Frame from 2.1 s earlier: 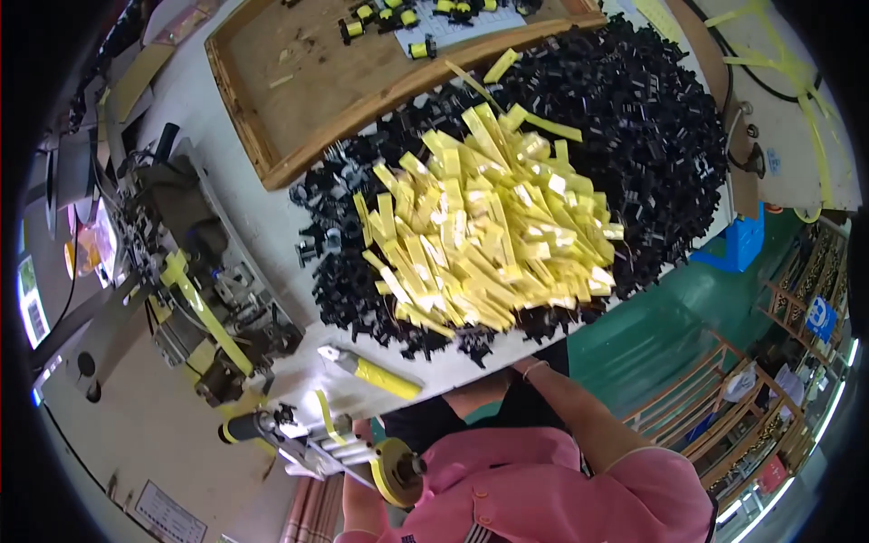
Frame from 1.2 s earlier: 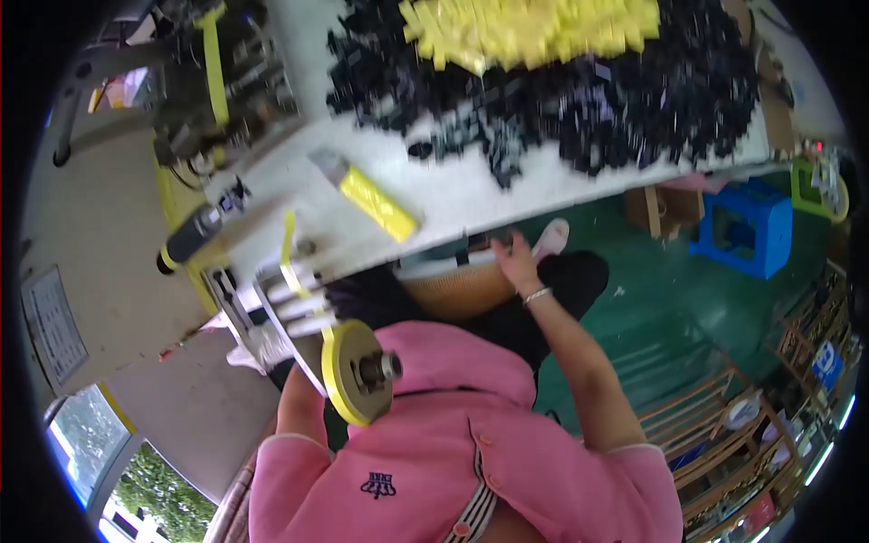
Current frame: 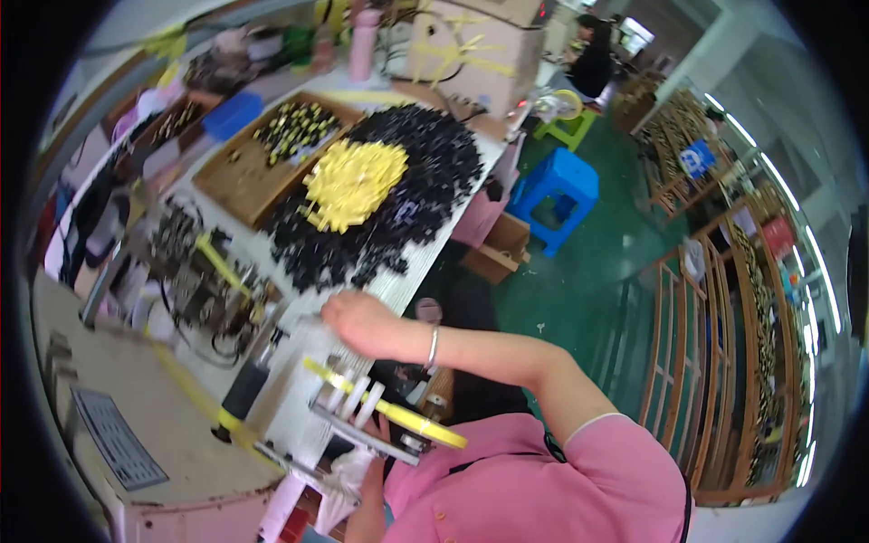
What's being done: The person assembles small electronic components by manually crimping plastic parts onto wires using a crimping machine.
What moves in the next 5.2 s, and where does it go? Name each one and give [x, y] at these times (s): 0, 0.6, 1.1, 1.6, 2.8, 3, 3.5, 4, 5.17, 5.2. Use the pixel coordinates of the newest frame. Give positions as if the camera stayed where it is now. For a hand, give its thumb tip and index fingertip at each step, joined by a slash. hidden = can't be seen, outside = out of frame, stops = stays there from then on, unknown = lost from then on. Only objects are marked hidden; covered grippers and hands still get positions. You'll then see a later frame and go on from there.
yellow utility knife: [318, 319] [381, 317] [459, 317] [425, 252] [296, 228] [281, 236] [276, 198] [275, 201] [337, 275] [337, 275]
black plastic bobbin: [278, 335] [278, 335] [278, 335] [278, 335] [307, 303] stops
left hand: [393, 414]/[360, 396] [397, 458]/[377, 445] [455, 483]/[438, 468] [347, 360]/[327, 342] [311, 315]/[298, 306] [312, 317]/[299, 307] [310, 315]/[297, 305] [308, 316]/[294, 303] [305, 316]/[293, 317] [304, 316]/[293, 317]
right hand: [343, 327]/[336, 318] [409, 325]/[403, 312] [467, 321]/[473, 314] [401, 274]/[411, 290] [283, 250]/[275, 255] [273, 250]/[278, 250] [245, 213]/[244, 223] [254, 229]/[255, 237] [312, 297]/[314, 301] [313, 299]/[314, 302]

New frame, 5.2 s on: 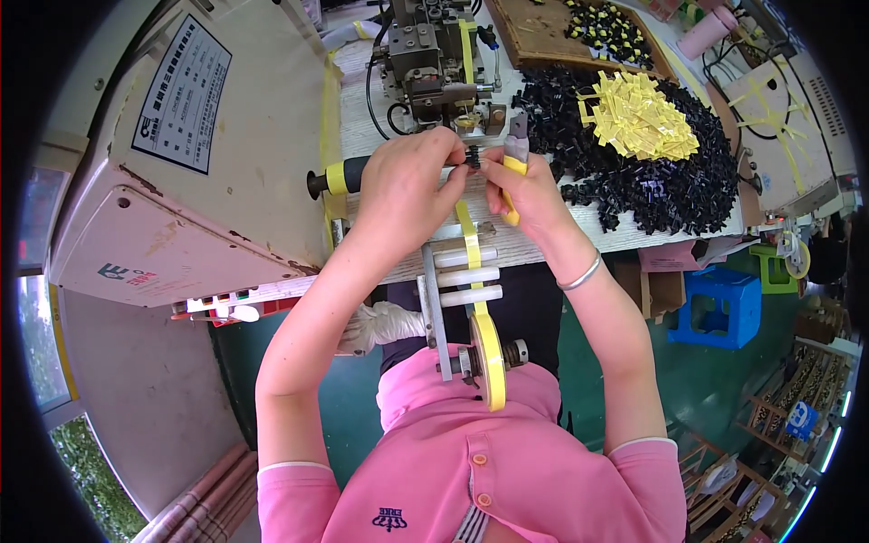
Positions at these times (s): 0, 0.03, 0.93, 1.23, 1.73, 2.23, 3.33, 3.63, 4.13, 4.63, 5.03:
yellow utility knife: [515, 167] [515, 167] [513, 140] [521, 134] [529, 131] [515, 133] [507, 136] [518, 142] [515, 146] [505, 149] [504, 163]
right hand: [480, 161]/[477, 165] [479, 163]/[476, 167] [481, 134]/[478, 131] [484, 137]/[483, 133] [494, 141]/[494, 139] [481, 138]/[493, 132] [477, 139]/[488, 132] [489, 145]/[495, 139] [488, 150]/[495, 142] [481, 151]/[487, 149] [485, 163]/[491, 150]

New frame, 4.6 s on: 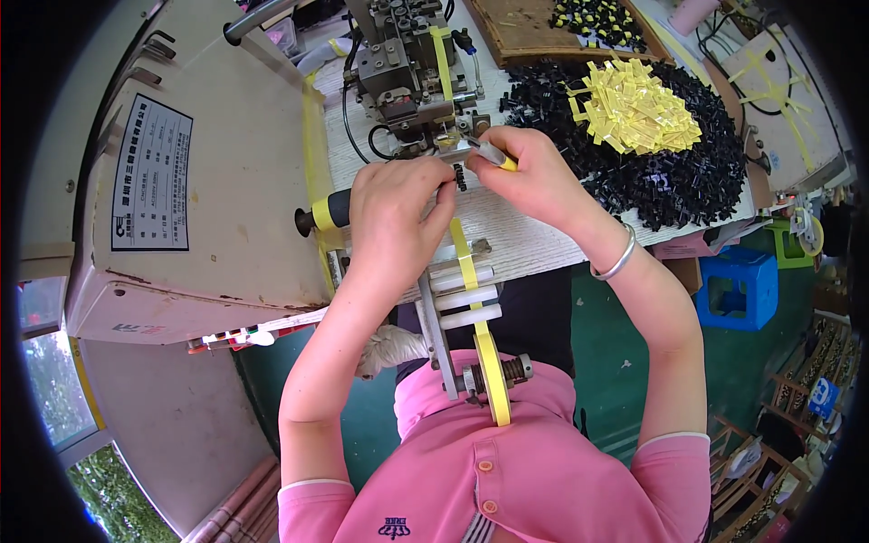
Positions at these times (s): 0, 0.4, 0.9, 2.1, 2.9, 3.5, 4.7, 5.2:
yellow utility knife: [496, 157] [493, 174] [488, 149] [501, 216] [501, 210] [517, 174] [591, 249] [601, 294]
left hand: [446, 188]/[445, 181] [444, 190]/[443, 178] [445, 191]/[446, 178] [447, 177]/[437, 172] [442, 182]/[435, 175] [446, 189]/[443, 178] [407, 303]/[404, 312] [388, 395]/[384, 404]
right hand: [469, 163]/[476, 158] [474, 176]/[479, 162] [463, 153]/[475, 144] [478, 183]/[472, 216] [466, 174]/[470, 208] [484, 169]/[478, 173] [557, 234]/[560, 262] [574, 287]/[580, 305]

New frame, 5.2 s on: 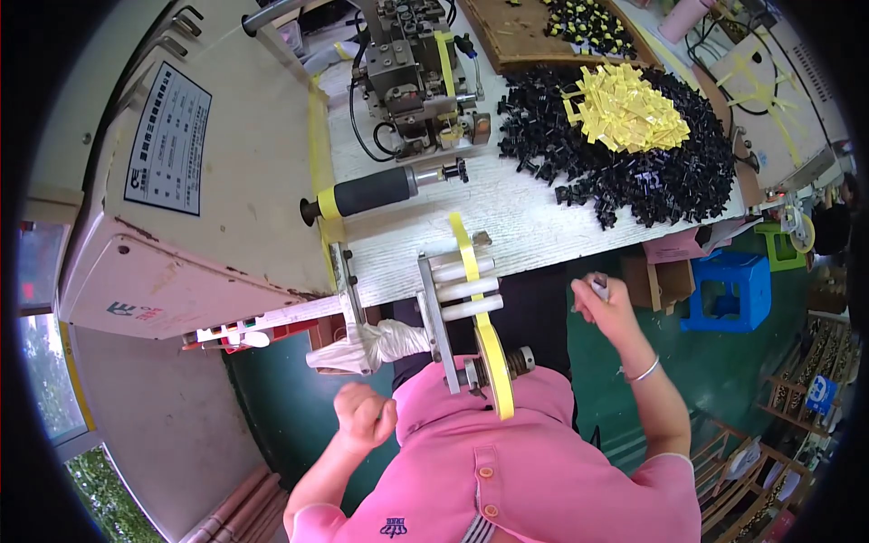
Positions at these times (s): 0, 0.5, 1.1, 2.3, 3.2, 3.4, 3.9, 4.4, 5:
yellow utility knife: [599, 289] hidden hidden [508, 151] [570, 198] [566, 211] [563, 213] [515, 190] [531, 181]
left hand: [387, 393]/[383, 403] [396, 352]/[396, 353] [395, 335]/[395, 332] [451, 181]/[445, 173] [433, 232]/[431, 218] [433, 248]/[427, 239] [464, 222]/[460, 223] [465, 223]/[463, 227] [459, 218]/[458, 214]
right hand: [572, 283]/[578, 302] [555, 309]/[554, 306] [554, 295]/[558, 295] [474, 165]/[472, 167] [535, 186]/[525, 197] [529, 209]/[520, 221] [516, 213]/[507, 219] [471, 204]/[470, 191] [479, 195]/[475, 179]

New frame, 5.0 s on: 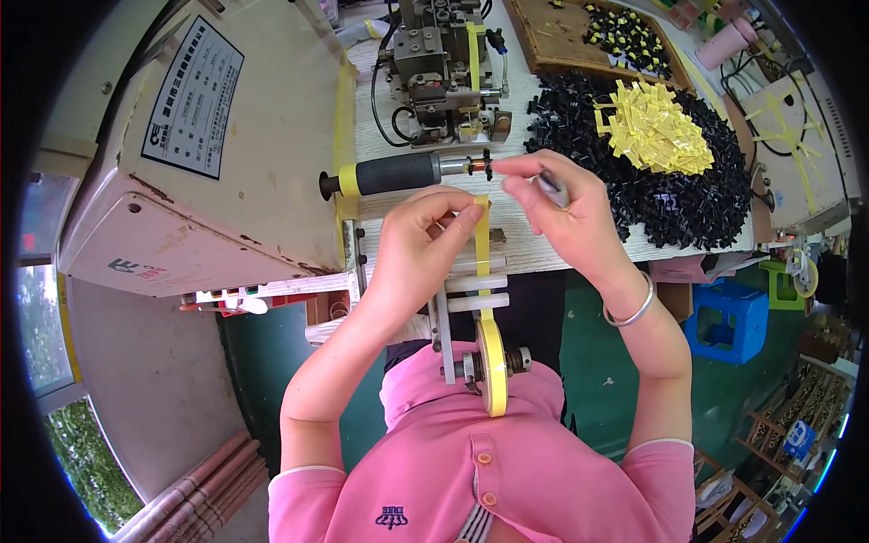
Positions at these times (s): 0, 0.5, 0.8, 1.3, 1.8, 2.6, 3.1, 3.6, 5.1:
yellow utility knife: [553, 189] [525, 205] [537, 194] [538, 180] [506, 179] [501, 134] [494, 188] [525, 159] [539, 159]
yellow tape strip: [482, 235] [485, 235] [491, 226] [493, 225] [483, 223] [480, 215] [483, 226] [482, 214] [483, 218]
left hand: [476, 214]/[475, 210] [474, 207]/[477, 197] [456, 156]/[453, 151] [471, 153]/[468, 158] [464, 193]/[464, 183] [463, 195]/[467, 186] [462, 197]/[462, 186] [465, 182]/[460, 175] [470, 171]/[469, 164]
right hand: [500, 195]/[498, 178] [490, 200]/[493, 192] [505, 190]/[508, 181] [511, 183]/[511, 178] [493, 181]/[488, 167] [473, 159]/[481, 160] [499, 188]/[484, 161] [483, 164]/[487, 166] [502, 155]/[506, 159]

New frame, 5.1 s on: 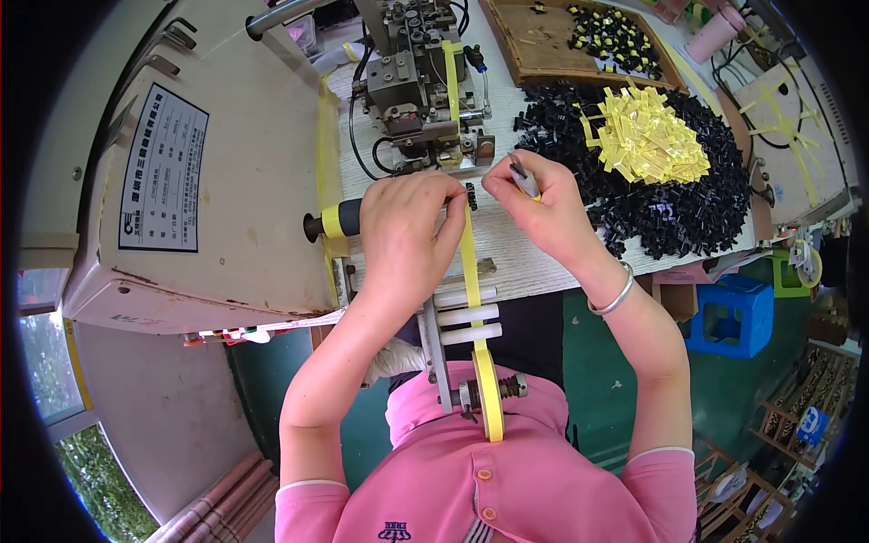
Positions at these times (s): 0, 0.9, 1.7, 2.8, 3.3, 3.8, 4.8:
yellow utility knife: [525, 182] [518, 182] [521, 193] [529, 207] [504, 252] [490, 260] [488, 261]
yellow tape strip: [468, 252] [466, 250] [465, 252] [468, 264] [468, 267] [466, 272] [462, 252]
left hand: [455, 202]/[453, 195] [454, 207]/[452, 198] [446, 221]/[457, 199] [456, 204]/[457, 198] [456, 205]/[455, 197] [459, 205]/[454, 196] [455, 199]/[452, 184]
right hand: [487, 181]/[491, 185] [484, 187]/[491, 189] [480, 196]/[488, 197] [511, 211]/[512, 201] [487, 218]/[476, 251] [474, 218]/[467, 254] [472, 223]/[463, 254]

